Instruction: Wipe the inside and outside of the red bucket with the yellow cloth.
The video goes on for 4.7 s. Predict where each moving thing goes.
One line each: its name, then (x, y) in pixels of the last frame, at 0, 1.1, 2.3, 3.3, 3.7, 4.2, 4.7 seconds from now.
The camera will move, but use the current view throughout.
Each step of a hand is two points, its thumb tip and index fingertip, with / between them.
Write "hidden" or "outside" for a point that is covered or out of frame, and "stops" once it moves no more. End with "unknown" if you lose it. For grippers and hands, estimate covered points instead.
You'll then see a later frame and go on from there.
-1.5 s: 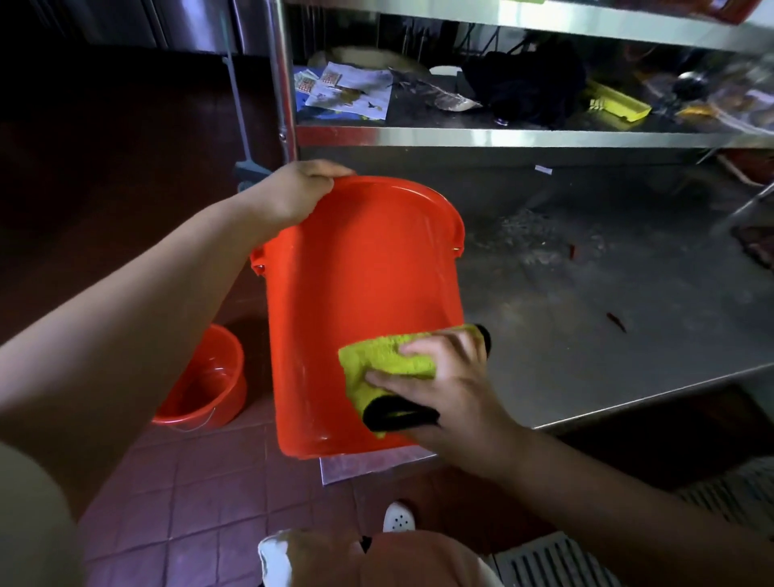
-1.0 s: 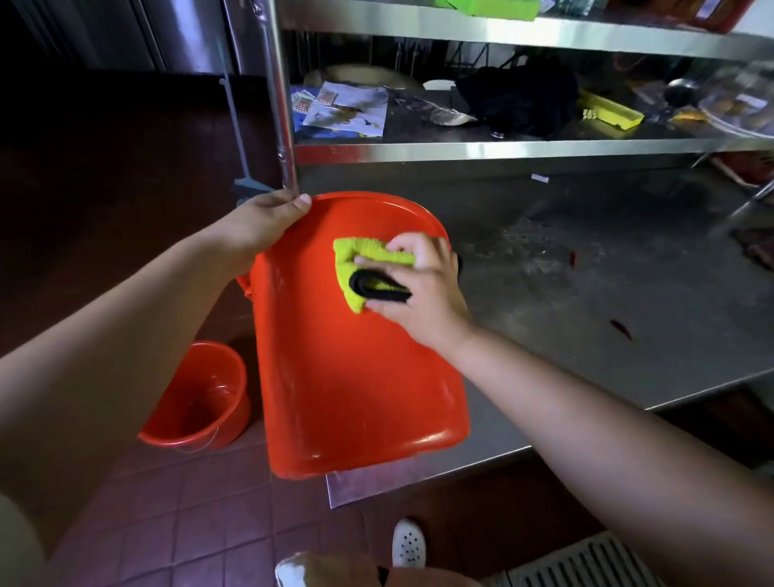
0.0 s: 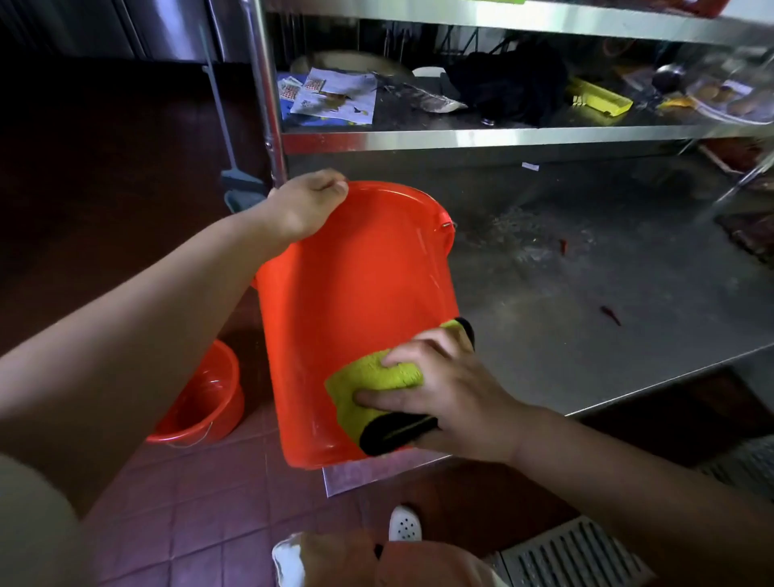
red plastic bucket: (359, 317) (348, 315) (392, 307) (380, 307) (384, 315) (370, 310) (346, 308)
yellow cloth with black trim: (381, 397) (369, 373) (394, 386) (409, 397) (410, 262) (388, 306) (361, 338)
left hand: (345, 179)/(350, 180) (309, 183)/(314, 193) (381, 179)/(378, 180) (345, 179)/(360, 178) (345, 176)/(359, 177) (402, 157)/(415, 133) (379, 167)/(373, 176)
right hand: (384, 424)/(359, 387) (364, 395)/(347, 365) (393, 422)/(369, 384) (403, 431)/(389, 379) (400, 278)/(400, 246) (379, 331)/(370, 288) (358, 358)/(343, 325)

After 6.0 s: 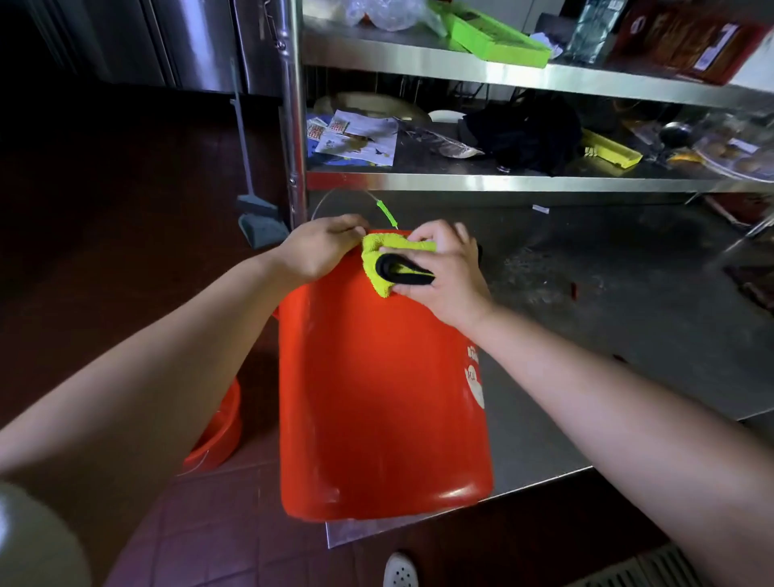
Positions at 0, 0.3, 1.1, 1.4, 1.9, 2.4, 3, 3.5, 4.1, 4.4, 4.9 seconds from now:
red plastic bucket: (382, 373) (377, 375) (376, 360) (375, 371) (367, 360) (375, 378) (366, 376) (364, 390) (373, 386) (375, 383) (382, 375)
yellow cloth with black trim: (394, 261) (382, 322) (391, 248) (394, 305) (390, 396) (369, 268) (419, 265) (391, 286) (428, 328) (468, 344) (350, 460)
left hand: (361, 229)/(369, 227) (337, 235)/(346, 240) (321, 229)/(336, 228) (328, 227)/(323, 232) (374, 219)/(357, 230) (338, 229)/(334, 248) (295, 243)/(305, 261) (290, 252)/(301, 265) (309, 252)/(293, 279) (321, 271)/(301, 277) (339, 265)/(323, 276)
right hand: (388, 283)/(383, 249) (374, 342)/(369, 306) (390, 267)/(390, 238) (386, 324)/(381, 290) (383, 426)/(368, 386) (358, 292)/(353, 257) (417, 282)/(419, 271) (378, 316)/(392, 288) (427, 358)/(437, 327) (465, 353)/(465, 327) (333, 510)/(324, 469)

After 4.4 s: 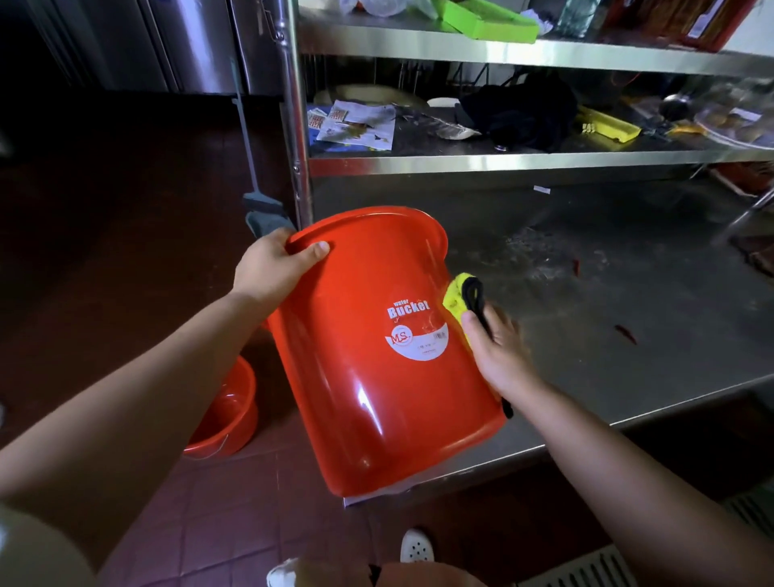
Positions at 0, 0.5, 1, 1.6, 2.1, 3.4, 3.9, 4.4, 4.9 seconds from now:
red plastic bucket: (380, 345) (387, 337) (394, 320) (353, 342) (349, 359) (341, 373) (340, 377) (338, 376) (342, 367)
yellow cloth with black trim: (466, 305) (359, 408) (474, 309) (404, 371) (436, 306) (325, 261) (330, 271) (355, 265) (313, 373)
left hand: (325, 241)/(308, 250) (341, 235)/(328, 247) (344, 251)/(329, 258) (357, 230)/(320, 238) (290, 225)/(268, 267) (254, 249)/(268, 277) (245, 278)/(240, 303) (243, 303)/(226, 312) (269, 284)/(241, 302)
right hand: (463, 311)/(464, 292) (345, 450)/(335, 416) (469, 327)/(481, 303) (390, 408)/(391, 355) (430, 319)/(440, 320) (320, 289)/(325, 247) (332, 294)/(334, 261) (356, 278)/(365, 269) (316, 422)/(290, 362)

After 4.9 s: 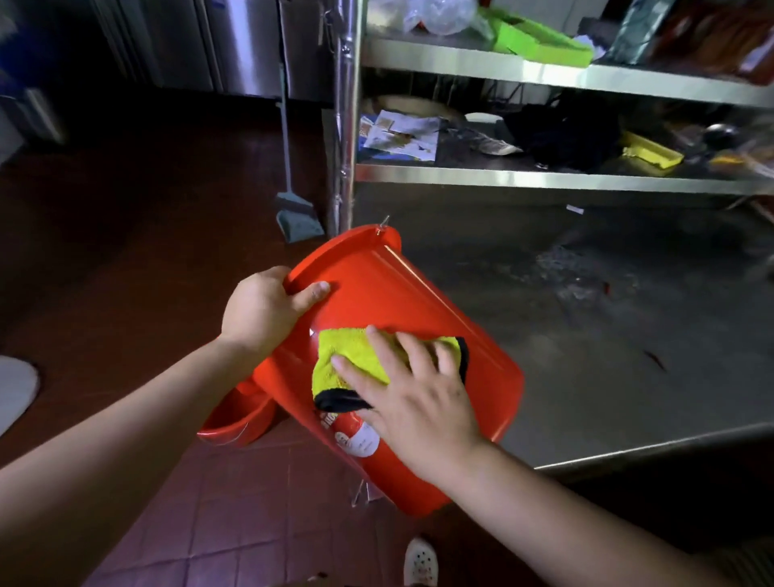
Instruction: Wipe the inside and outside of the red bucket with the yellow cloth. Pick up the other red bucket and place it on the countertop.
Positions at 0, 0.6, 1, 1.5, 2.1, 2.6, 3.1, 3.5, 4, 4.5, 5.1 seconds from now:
red plastic bucket: (387, 363) (387, 365) (367, 356) (303, 378) (11, 546) (74, 539) (114, 525) (124, 532) stops
red plastic bucket: (239, 415) (239, 415) (239, 415) (239, 415) (239, 415) (239, 415) (239, 415) (239, 415) (180, 366) (169, 344) (121, 252)
yellow cloth with black trim: (363, 366) (480, 306) (483, 360) (409, 440) (201, 434) (202, 440) (229, 447) (235, 424) (247, 399) (230, 387) (188, 347)
left hand: (327, 279)/(297, 294) (329, 275)/(302, 296) (353, 260)/(319, 280) (242, 302)/(204, 340) outside (81, 526)/(88, 515) (157, 528)/(162, 534) (202, 530)/(185, 518) (214, 418)/(200, 436) (192, 426)/(186, 430) (106, 332)/(88, 324)
right hand: (362, 413)/(344, 353) (478, 315)/(471, 313) (481, 396)/(471, 344) (425, 437)/(389, 429) (217, 480)/(191, 437) (204, 451)/(200, 432) (230, 456)/(232, 442) (235, 431)/(238, 418) (246, 408)/(252, 393) (231, 401)/(229, 380) (197, 385)/(177, 342)

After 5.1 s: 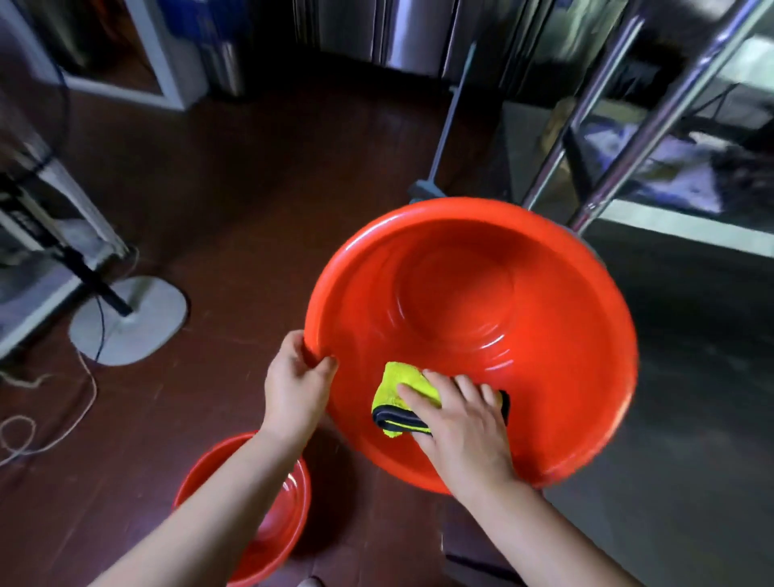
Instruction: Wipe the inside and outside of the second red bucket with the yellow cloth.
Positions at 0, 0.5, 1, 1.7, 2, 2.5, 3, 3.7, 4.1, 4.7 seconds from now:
red plastic bucket: (472, 339) (668, 454) (704, 501) (719, 496) (722, 485) (716, 436) (696, 430) (704, 449) (694, 444) (732, 461)
yellow cloth with black trim: (409, 402) (651, 532) (646, 562) (596, 546) (590, 495) (631, 398) (586, 450) (595, 509) (657, 432) (620, 467)
left hand: (329, 358)/(320, 350) (555, 449)/(572, 435) (605, 478)/(641, 479) (552, 501)/(552, 495) (552, 498)/(538, 485) (539, 434)/(526, 427) (528, 464)/(529, 449) (528, 471)/(529, 457) (528, 470)/(528, 457) (539, 474)/(534, 457)
right hand: (411, 451)/(401, 394) outside/(643, 540) (649, 585)/(632, 534) (581, 571)/(597, 517) (577, 514)/(590, 476) (609, 398)/(625, 380) (569, 474)/(582, 434) (619, 493)/(617, 473) (680, 464)/(674, 433) (581, 453)/(609, 428)

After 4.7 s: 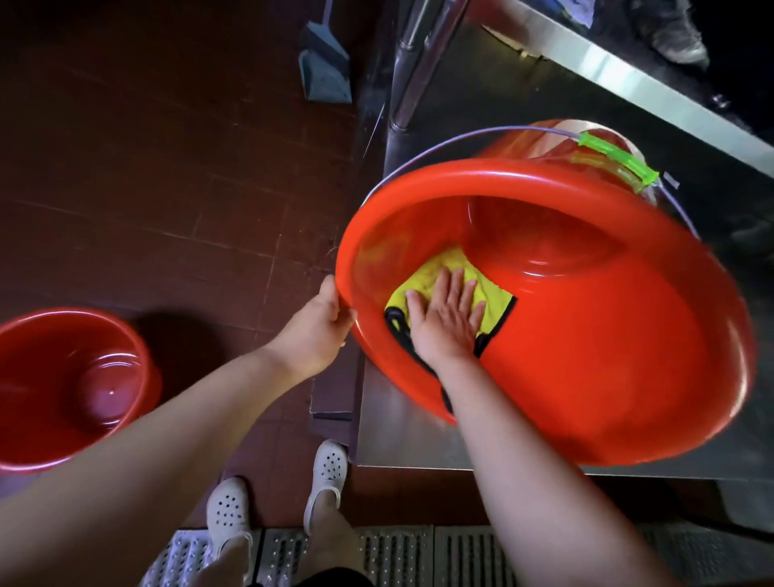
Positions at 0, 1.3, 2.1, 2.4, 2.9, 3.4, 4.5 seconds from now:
red plastic bucket: (544, 293) (547, 293) (551, 320) (556, 328) (565, 349) (553, 325) (552, 313)
yellow cloth with black trim: (447, 305) (475, 291) (452, 314) (479, 302) (410, 371) (473, 303) (467, 294)
left hand: (353, 307)/(353, 291) (353, 269)/(348, 261) (359, 277)/(363, 279) (368, 313)/(370, 314) (360, 335)/(357, 333) (360, 283)/(364, 275) (360, 268)/(365, 255)
right hand: (411, 293)/(446, 271) (449, 266)/(483, 248) (437, 298)/(456, 259) (460, 276)/(483, 255) (382, 374)/(404, 319) (455, 282)/(475, 253) (451, 272)/(471, 244)

